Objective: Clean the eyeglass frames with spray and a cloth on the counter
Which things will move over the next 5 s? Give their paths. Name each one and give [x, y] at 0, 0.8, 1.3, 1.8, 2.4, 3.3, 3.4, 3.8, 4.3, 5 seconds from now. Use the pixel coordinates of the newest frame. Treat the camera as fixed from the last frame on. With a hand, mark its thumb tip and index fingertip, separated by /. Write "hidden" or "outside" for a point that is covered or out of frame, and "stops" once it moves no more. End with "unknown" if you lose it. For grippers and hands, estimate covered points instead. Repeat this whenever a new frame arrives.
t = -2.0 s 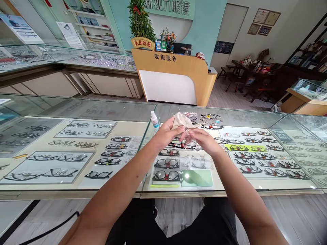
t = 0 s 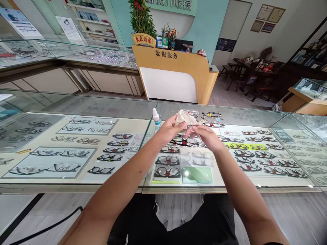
beige cleaning cloth: [185, 119] [185, 123] [192, 132] [192, 133] [193, 133] [189, 134] [190, 134] [189, 132] [187, 128] [188, 128]
clear-framed eyeglasses: [192, 129] [201, 113] [198, 113] [197, 113] [198, 112] [195, 115] stops
left hand: [189, 122]/[186, 123] [181, 110]/[184, 116] [193, 123]/[192, 130] [197, 129]/[197, 128] [192, 124]/[193, 131] [192, 122]/[194, 122] [192, 122]/[195, 122] [197, 127]/[195, 124] [196, 125]/[193, 122] [198, 127]/[193, 124]
right hand: [190, 128]/[184, 138] [206, 115]/[197, 123] [202, 117]/[192, 123] [201, 117]/[193, 120] [202, 116]/[192, 120] [196, 121]/[185, 123] [195, 120]/[184, 123] [195, 120]/[185, 124] [194, 121]/[184, 126] [195, 119]/[185, 119]

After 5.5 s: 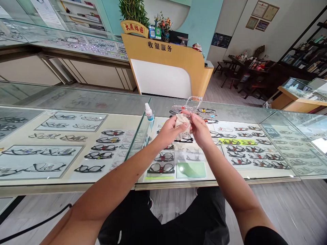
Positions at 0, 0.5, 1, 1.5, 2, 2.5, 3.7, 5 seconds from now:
beige cleaning cloth: [182, 125] [181, 127] [181, 124] [182, 125] [184, 126] [192, 151] [182, 117] [182, 125]
clear-framed eyeglasses: [190, 110] [189, 112] [188, 111] [188, 112] [212, 105] [213, 104] [200, 109] [189, 112]
left hand: [191, 123]/[188, 120] [185, 116]/[187, 119] [190, 121]/[187, 118] [191, 123]/[188, 119] [190, 122]/[182, 133] [197, 140]/[194, 141] [179, 123]/[186, 117] [188, 121]/[188, 121]
right hand: [191, 114]/[181, 113] [189, 116]/[179, 118] [189, 116]/[179, 118] [190, 115]/[180, 117] [216, 104]/[206, 104] [218, 103]/[208, 104] [200, 111]/[191, 117] [190, 117]/[181, 119]

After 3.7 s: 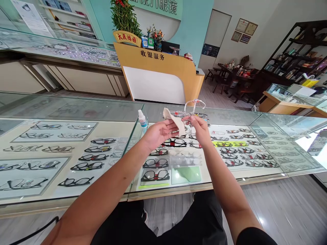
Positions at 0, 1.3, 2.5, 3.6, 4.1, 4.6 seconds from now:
beige cleaning cloth: [175, 122] [175, 130] [181, 151] [183, 164] stops
clear-framed eyeglasses: [191, 114] [181, 117] [199, 112] [186, 136] [175, 117] [179, 106]
left hand: [172, 128]/[179, 122] [181, 126]/[181, 126] [183, 157]/[180, 158] [186, 140]/[180, 117] [173, 121]/[158, 107] [175, 110]/[158, 94]
right hand: [192, 116]/[183, 122] [182, 122]/[174, 125] [203, 111]/[195, 113] [191, 132]/[186, 141] [182, 127]/[190, 110] [184, 114]/[196, 103]

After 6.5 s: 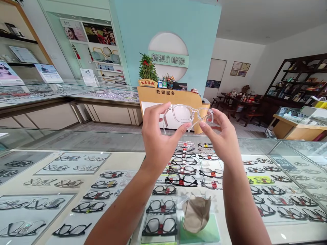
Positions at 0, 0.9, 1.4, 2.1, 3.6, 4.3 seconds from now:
left hand: [187, 123]/[172, 105] [184, 123]/[173, 103] [184, 123]/[173, 107] [186, 123]/[177, 114] [185, 123]/[170, 106] [183, 122]/[171, 108]
right hand: [200, 124]/[208, 110] [202, 124]/[216, 107] [202, 124]/[215, 107] [201, 123]/[215, 107] [199, 124]/[202, 113] [200, 122]/[212, 109]

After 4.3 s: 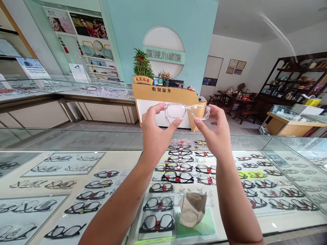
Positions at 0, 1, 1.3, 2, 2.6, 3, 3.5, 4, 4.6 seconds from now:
clear-framed eyeglasses: [187, 111] [187, 111] [186, 113] [188, 112] [191, 116] [192, 122] [191, 124] [194, 118] [188, 120]
left hand: [178, 119]/[166, 105] [179, 119]/[167, 105] [180, 121]/[168, 105] [181, 120]/[167, 102] [184, 124]/[175, 104] [189, 128]/[188, 111] [191, 134]/[187, 111] [193, 125]/[193, 130] [191, 121]/[188, 125]
right hand: [195, 120]/[207, 107] [195, 120]/[205, 107] [195, 121]/[201, 109] [212, 111]/[210, 104] [213, 112]/[210, 109] [199, 126]/[197, 128] [198, 129]/[197, 131] [200, 121]/[198, 122] [192, 126]/[190, 126]

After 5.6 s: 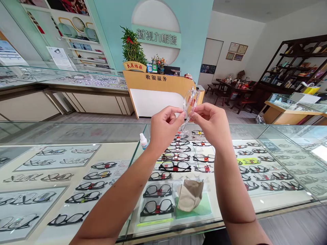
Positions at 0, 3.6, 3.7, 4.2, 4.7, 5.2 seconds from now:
black-framed eyeglasses: hidden hidden [167, 135] [175, 140] [176, 143] [177, 142]
left hand: [185, 114]/[184, 115] [173, 132]/[169, 137] [168, 134]/[166, 136] [173, 141]/[171, 141] [175, 144]/[174, 144] [176, 145]/[174, 146]
right hand: [189, 114]/[191, 115] [153, 130]/[169, 142] [166, 125]/[177, 139] [176, 144]/[183, 141] [176, 146]/[185, 141] [176, 147]/[186, 142]

